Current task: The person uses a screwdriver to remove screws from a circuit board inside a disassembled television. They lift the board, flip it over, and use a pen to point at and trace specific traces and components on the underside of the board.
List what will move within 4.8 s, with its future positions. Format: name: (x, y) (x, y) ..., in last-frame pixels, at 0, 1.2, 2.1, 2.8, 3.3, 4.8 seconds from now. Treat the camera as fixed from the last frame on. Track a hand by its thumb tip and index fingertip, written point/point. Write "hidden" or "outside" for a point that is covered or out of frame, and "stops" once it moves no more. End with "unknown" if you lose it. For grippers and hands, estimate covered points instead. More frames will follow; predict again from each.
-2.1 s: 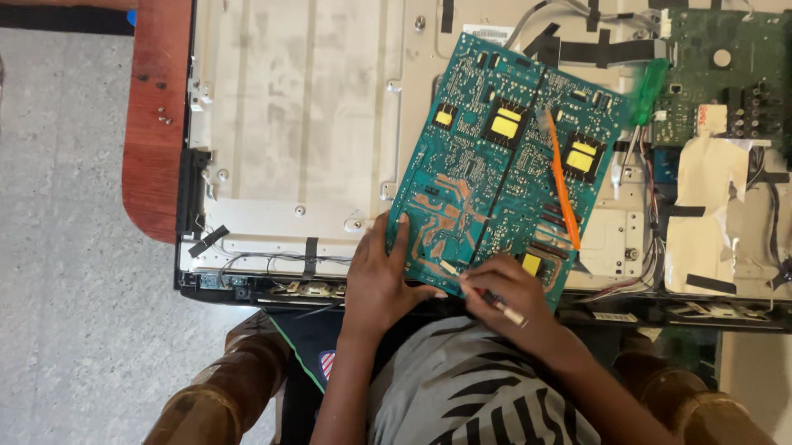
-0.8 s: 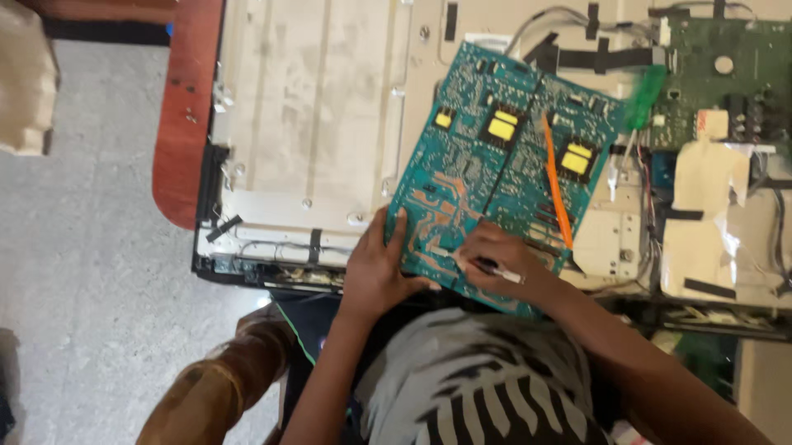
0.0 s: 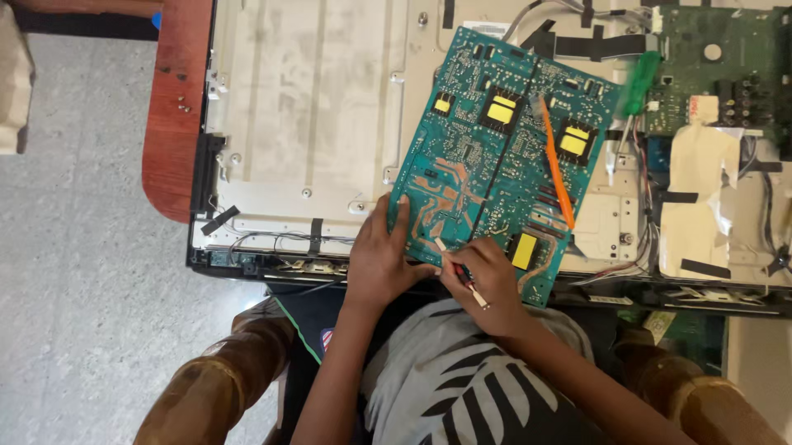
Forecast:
left hand: (433, 273)/(401, 198) (433, 275)/(401, 203) (434, 275)/(400, 204) (434, 275)/(401, 203) (436, 278)/(391, 199) (433, 274)/(383, 195)
right hand: (441, 264)/(448, 254) (441, 269)/(443, 254) (445, 264)/(445, 250) (450, 262)/(449, 250) (458, 288)/(450, 270) (445, 260)/(442, 251)

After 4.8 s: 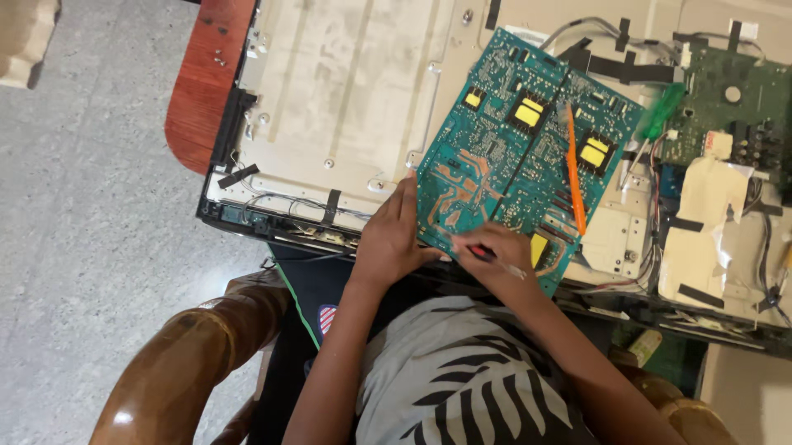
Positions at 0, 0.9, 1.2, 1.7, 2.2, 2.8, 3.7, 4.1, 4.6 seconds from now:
small red and black screwdriver tool: (484, 253) (489, 261) (480, 252) (507, 262) (504, 279) hidden hidden hidden hidden
left hand: (443, 259)/(408, 172) (443, 260)/(409, 175) (443, 260)/(410, 175) (436, 253)/(411, 202) (426, 251)/(391, 212) (412, 236)/(389, 207) (406, 187)/(395, 197) (404, 183)/(392, 199) (404, 179)/(392, 198)
right hand: (458, 247)/(457, 237) (461, 254)/(461, 243) (449, 242)/(449, 232) (476, 257)/(485, 243) (497, 284)/(488, 261) (475, 279)/(456, 251) (475, 276)/(436, 231) (469, 284)/(435, 234) (457, 279)/(436, 236)

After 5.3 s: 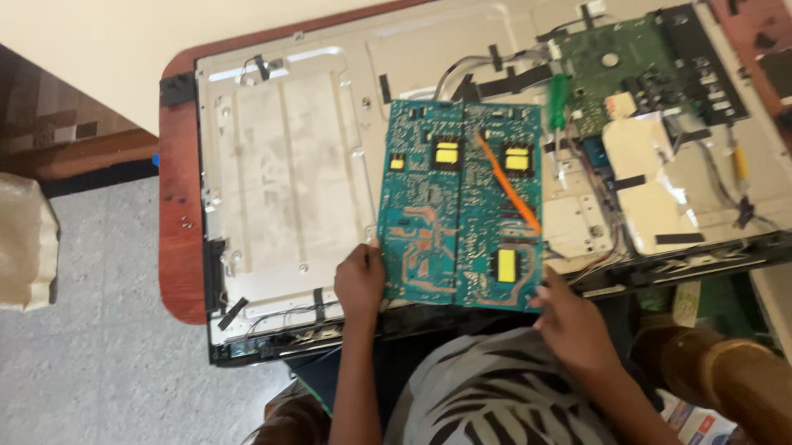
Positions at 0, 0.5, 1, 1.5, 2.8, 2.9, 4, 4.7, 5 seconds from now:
small red and black screwdriver tool: hidden (581, 281) hidden hidden hidden hidden hidden hidden (460, 256)
orange toothbrush: (509, 185) (515, 178) (527, 164) (538, 154) stops
left hand: (375, 243)/(373, 260) (384, 258)/(393, 285) (401, 258)/(400, 283) (409, 280)/(402, 288) (426, 292)/(388, 232) (425, 292)/(389, 232) (427, 291)/(390, 232) (431, 293)/(391, 235) (428, 299)/(389, 238)
right hand: (544, 313)/(542, 270) (585, 294)/(570, 296) (580, 294)/(579, 280) (446, 315)/(433, 282) (434, 275)/(420, 252) (434, 276)/(419, 252) (435, 266)/(423, 253) (432, 264)/(419, 249) (458, 263)/(442, 240)

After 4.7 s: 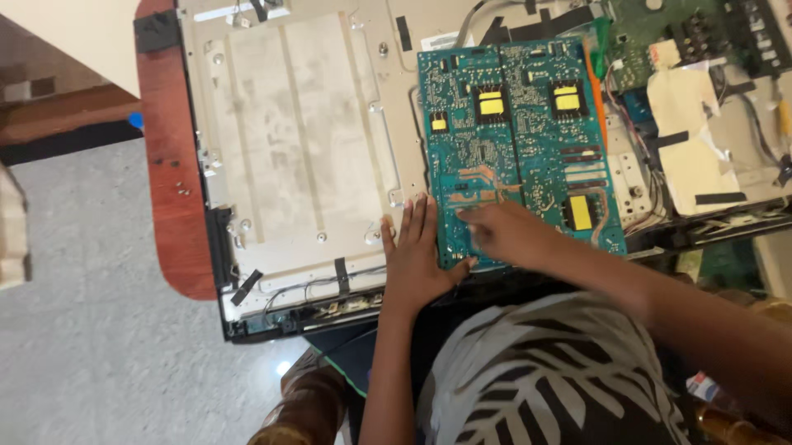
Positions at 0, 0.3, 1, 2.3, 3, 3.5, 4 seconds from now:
small red and black screwdriver tool: hidden (504, 223) hidden (476, 255) (468, 283) (478, 278) (469, 288)
left hand: (472, 264)/(426, 200) (469, 271)/(424, 204) (445, 240)/(425, 205) (488, 287)/(465, 261) (481, 310)/(475, 294) (495, 301)/(484, 291) (483, 292)/(466, 274)
right hand: (473, 233)/(456, 216) (503, 231)/(482, 206) (510, 238)/(476, 232) (477, 259)/(470, 246) (460, 275)/(459, 256) (481, 283)/(470, 256) (480, 287)/(469, 267)

